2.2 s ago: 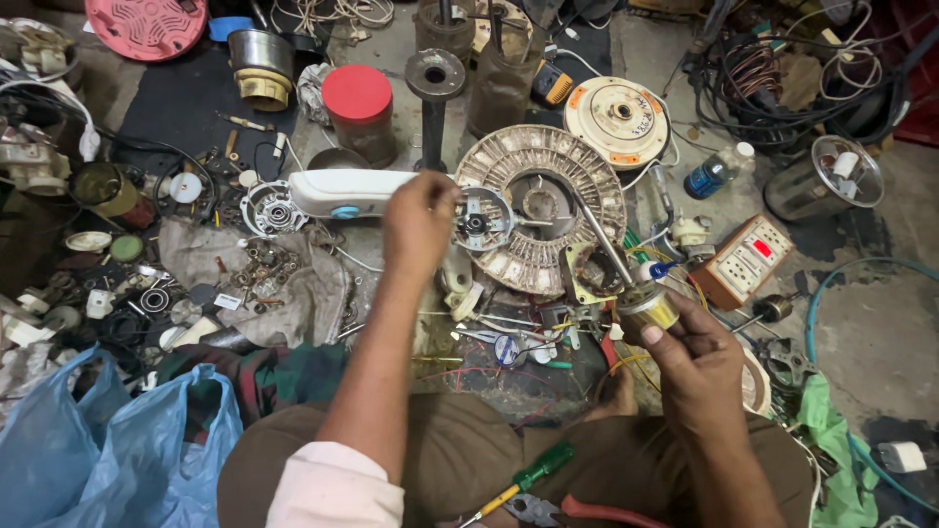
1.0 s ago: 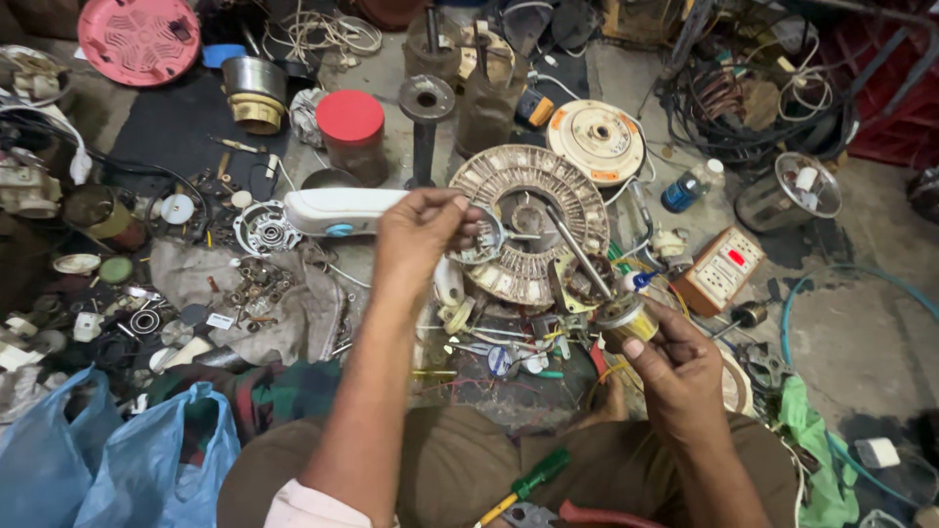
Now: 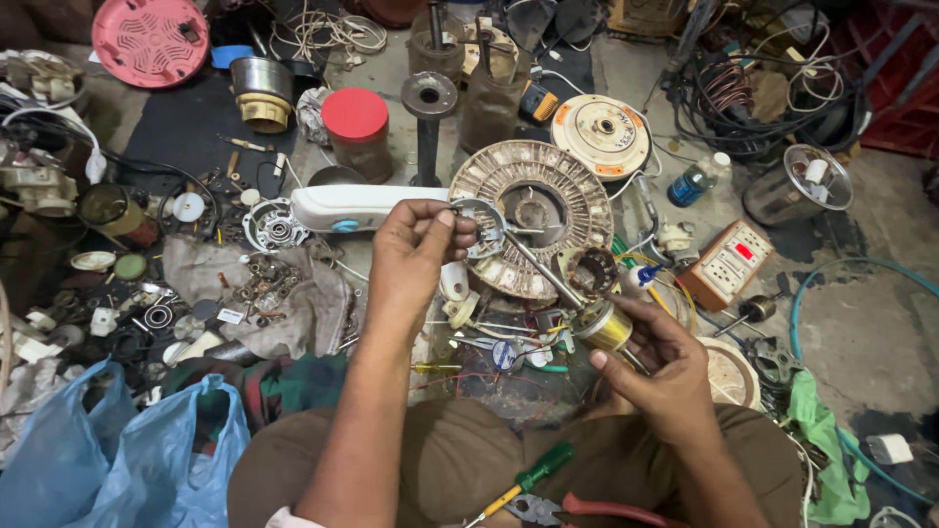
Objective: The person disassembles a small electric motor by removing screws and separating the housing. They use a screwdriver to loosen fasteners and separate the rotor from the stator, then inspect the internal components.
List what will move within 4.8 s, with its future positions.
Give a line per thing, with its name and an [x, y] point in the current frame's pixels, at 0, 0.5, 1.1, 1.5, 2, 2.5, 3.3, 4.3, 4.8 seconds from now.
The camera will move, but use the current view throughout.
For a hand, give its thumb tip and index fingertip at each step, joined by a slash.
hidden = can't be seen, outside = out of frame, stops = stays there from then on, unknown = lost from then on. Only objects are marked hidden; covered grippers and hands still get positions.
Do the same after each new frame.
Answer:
metal rotor with long shaft: [602, 326] [600, 299] [625, 284] [628, 290] [619, 288] [588, 310] [656, 343] [551, 356] [571, 282]
left hand: [445, 212]/[450, 211] [484, 245]/[485, 241] [596, 363]/[592, 359] [592, 364]/[592, 355] [582, 354]/[583, 342] [572, 338]/[571, 323] [361, 248]/[358, 239] [483, 305]/[463, 280] [452, 219]/[439, 219]
right hand: [599, 360]/[614, 302] [633, 303]/[590, 296] [653, 294]/[615, 276] [645, 304]/[641, 272] [628, 307]/[639, 277] [589, 328]/[608, 297] [668, 353]/[676, 332] [549, 380]/[563, 338] [561, 307]/[580, 261]

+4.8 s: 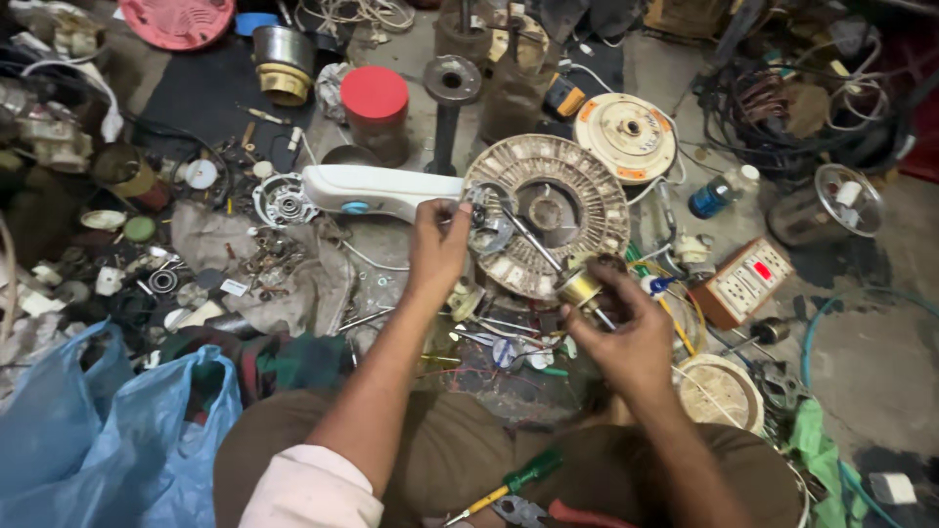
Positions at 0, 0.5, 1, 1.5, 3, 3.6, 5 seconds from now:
metal rotor with long shaft: [578, 286] [576, 277] [584, 271] [565, 255] [531, 216] [513, 209] [547, 259]
silver motor front end cover: [486, 220] [492, 220] [498, 219] [542, 238] [500, 220] [482, 208] [541, 254]
square stator with copper windings: [605, 273] hidden hidden hidden [622, 272] [616, 270] [575, 280]
left hand: [463, 210]/[451, 209] [471, 207]/[463, 201] [474, 208]/[493, 185] [526, 240]/[548, 211] [536, 223]/[514, 208] [532, 224]/[482, 190] [549, 291]/[543, 206]
right hand: [565, 310]/[589, 265] [566, 302]/[589, 259] [577, 298]/[601, 247] [557, 277]/[576, 241] [584, 304]/[646, 271] [581, 296]/[636, 268] [546, 317]/[590, 248]

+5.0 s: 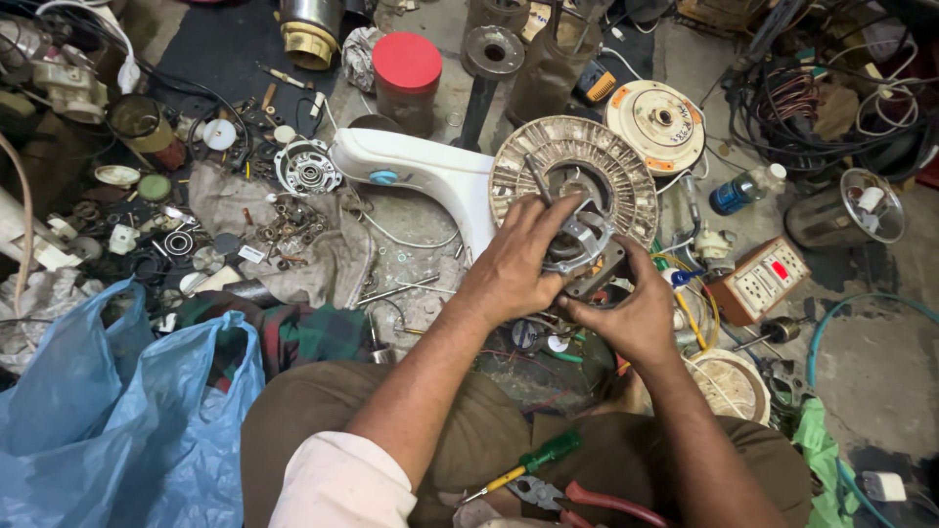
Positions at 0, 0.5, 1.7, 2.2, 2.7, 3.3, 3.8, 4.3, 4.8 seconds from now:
metal rotor with long shaft: [575, 245] [567, 241] [550, 254] [546, 254] [549, 256] [535, 251] [504, 270] [472, 274] [507, 276]
silver motor front end cover: [575, 239] [567, 238] [544, 247] [539, 246] [543, 249] [530, 241] [497, 262] [462, 269] [496, 274]
square stator with copper windings: [597, 268] [591, 259] [570, 269] [565, 268] [565, 267] [550, 264] [524, 278] [494, 282] [530, 282]
dark gray motor rear end cover: hidden hidden hidden hidden hidden hidden [547, 301] [523, 300] [560, 302]
left hand: [573, 278]/[577, 191] [585, 289]/[574, 198] [531, 214]/[542, 202] [525, 212]/[536, 206] [527, 220]/[535, 216] [550, 253]/[520, 223] [531, 287]/[488, 241] [495, 295]/[455, 246] [529, 308]/[484, 242]
right hand: [566, 303]/[615, 237] [569, 303]/[608, 234] [548, 309]/[586, 235] [545, 310]/[581, 236] [540, 306]/[577, 232] [534, 306]/[567, 229] [528, 318]/[555, 248] [545, 336]/[533, 310] [581, 304]/[574, 286]

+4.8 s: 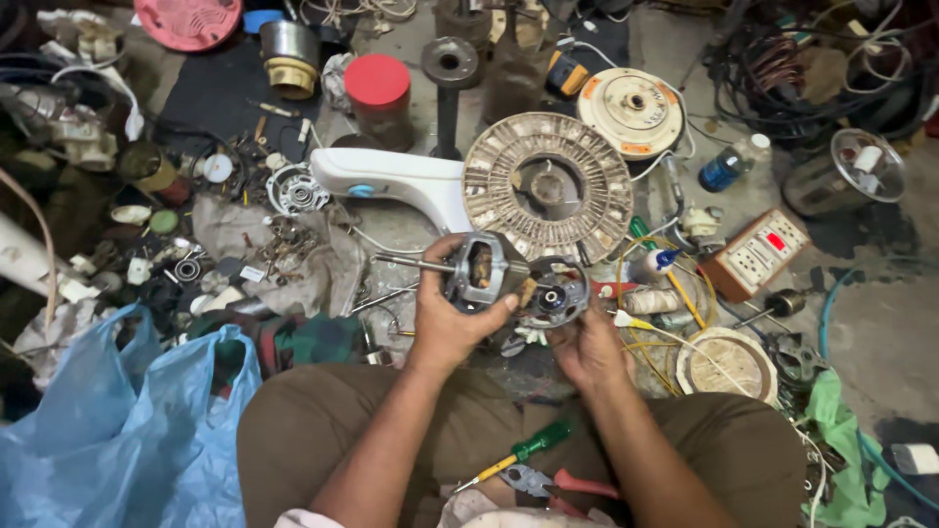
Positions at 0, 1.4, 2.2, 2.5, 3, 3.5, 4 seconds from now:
metal rotor with long shaft: [487, 271] [496, 266] [486, 259] [478, 257] [487, 252] [516, 201] [503, 207]
silver motor front end cover: [477, 270] [487, 264] [475, 255] [468, 251] [478, 248] [510, 195] [499, 201]
square stator with copper windings: [511, 274] [521, 268] [507, 259] [502, 257] [510, 255] [536, 210] [524, 218]
dark gray motor rear end cover: [553, 293] [551, 286] [549, 275] [549, 275] [550, 273] [571, 246] [563, 252]
left hand: [512, 300]/[463, 240] [526, 286]/[466, 234] [510, 275]/[456, 234] [505, 271]/[454, 232] [514, 268]/[462, 226] [543, 219]/[494, 172] [528, 220]/[490, 181]
right hand: [575, 294]/[567, 277] [562, 294]/[569, 284] [604, 250]/[610, 247] [621, 253]/[613, 238] [580, 267]/[570, 280] [600, 236]/[599, 223] [588, 240]/[592, 233]

